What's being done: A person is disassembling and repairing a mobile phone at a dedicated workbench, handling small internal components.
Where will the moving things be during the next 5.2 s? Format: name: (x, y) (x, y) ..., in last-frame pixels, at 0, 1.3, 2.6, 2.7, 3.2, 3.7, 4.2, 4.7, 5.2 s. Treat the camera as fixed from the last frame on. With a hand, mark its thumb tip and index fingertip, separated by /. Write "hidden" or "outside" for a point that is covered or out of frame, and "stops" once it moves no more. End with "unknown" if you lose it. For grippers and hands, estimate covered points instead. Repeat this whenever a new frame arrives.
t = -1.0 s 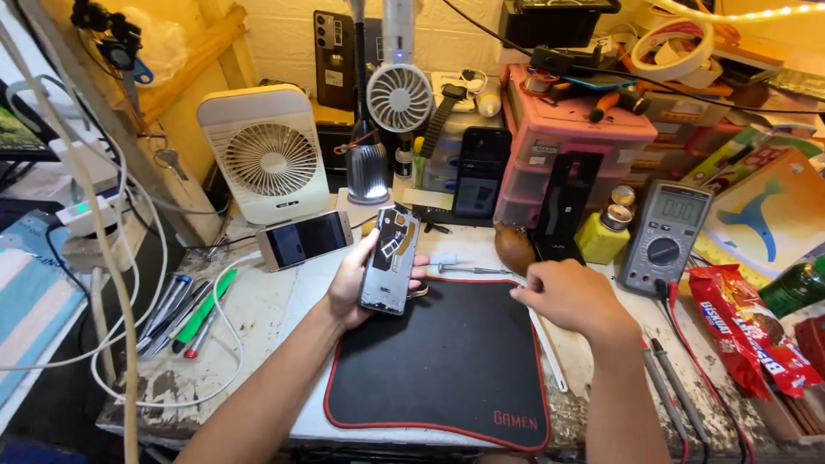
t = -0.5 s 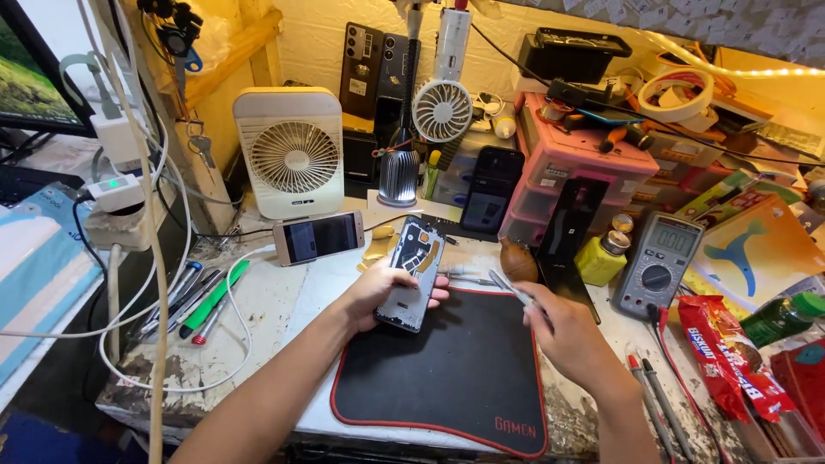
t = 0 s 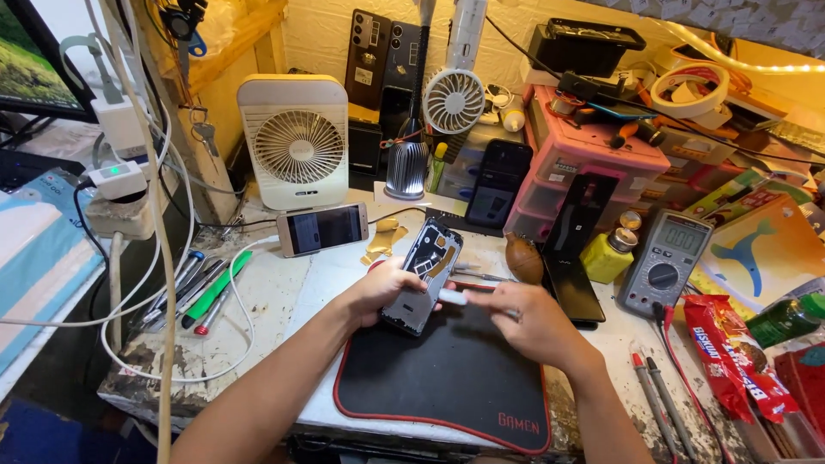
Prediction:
disassembled gray phone frame: (421, 276) (405, 255) (418, 264) (420, 266) (428, 275) (428, 286) stops
white cleaning toothbrush: (483, 304) (448, 284) (446, 269) (452, 259) (485, 222) (481, 225) (466, 240) (490, 231) (479, 253)
left hand: (430, 286)/(442, 267) (410, 243)/(440, 250) (404, 230)/(441, 243) (410, 234)/(446, 246) (418, 243)/(460, 255) (425, 249)/(466, 269) (427, 253)/(454, 249) stops
right hand: (496, 306)/(467, 291) (449, 312)/(431, 285) (460, 281)/(437, 265) (466, 272)/(445, 255) (496, 238)/(482, 218) (473, 229)/(472, 214) (464, 233)/(466, 242) (482, 227)/(492, 242) (476, 234)/(493, 244)

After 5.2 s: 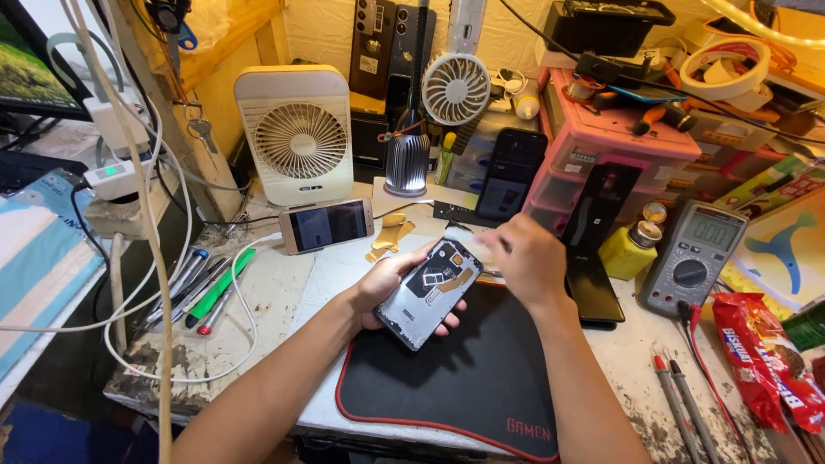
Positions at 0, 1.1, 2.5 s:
left hand: (429, 253)/(459, 250) (425, 250)/(454, 254) (421, 249)/(441, 239)
right hand: (481, 232)/(500, 243) (476, 235)/(492, 247) (467, 234)/(480, 247)

